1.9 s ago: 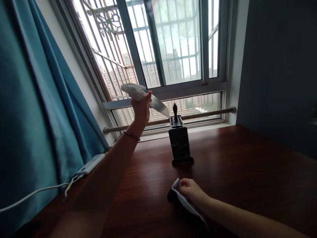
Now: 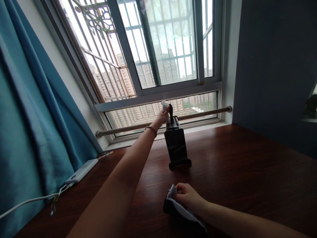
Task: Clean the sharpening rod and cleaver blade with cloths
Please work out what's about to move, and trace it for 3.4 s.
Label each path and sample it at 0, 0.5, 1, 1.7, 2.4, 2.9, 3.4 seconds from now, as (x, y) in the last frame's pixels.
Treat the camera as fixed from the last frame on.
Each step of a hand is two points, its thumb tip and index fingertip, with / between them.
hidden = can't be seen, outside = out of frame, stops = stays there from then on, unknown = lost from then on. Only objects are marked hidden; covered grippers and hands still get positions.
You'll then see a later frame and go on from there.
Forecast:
white-handled cleaver: (166, 111) (166, 113) (166, 113) (166, 113) (166, 113) (165, 113) (179, 111)
white and black cloth: (179, 207) (181, 200) (179, 189) (143, 189) (143, 220) (145, 217) (145, 217)
black knife block: (176, 143) (176, 143) (176, 143) (176, 143) (175, 143) (173, 144) (188, 144)
left hand: (169, 108)/(170, 109) (162, 120)/(161, 119) (171, 198)/(174, 190) (147, 203)/(149, 198) (156, 217)/(160, 191) (172, 154)/(169, 145) (190, 155)/(186, 146)
right hand: (171, 196)/(173, 194) (173, 185)/(174, 186) unknown

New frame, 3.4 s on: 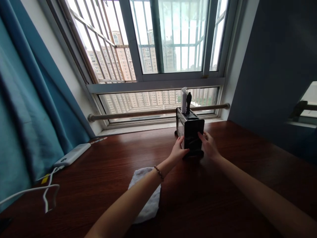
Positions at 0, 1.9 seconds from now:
white-handled cleaver: (184, 101) (231, 101)
white and black cloth: (146, 195) (182, 171)
black knife block: (191, 134) (233, 135)
right hand: (199, 133)/(198, 132) (163, 200)/(165, 169)

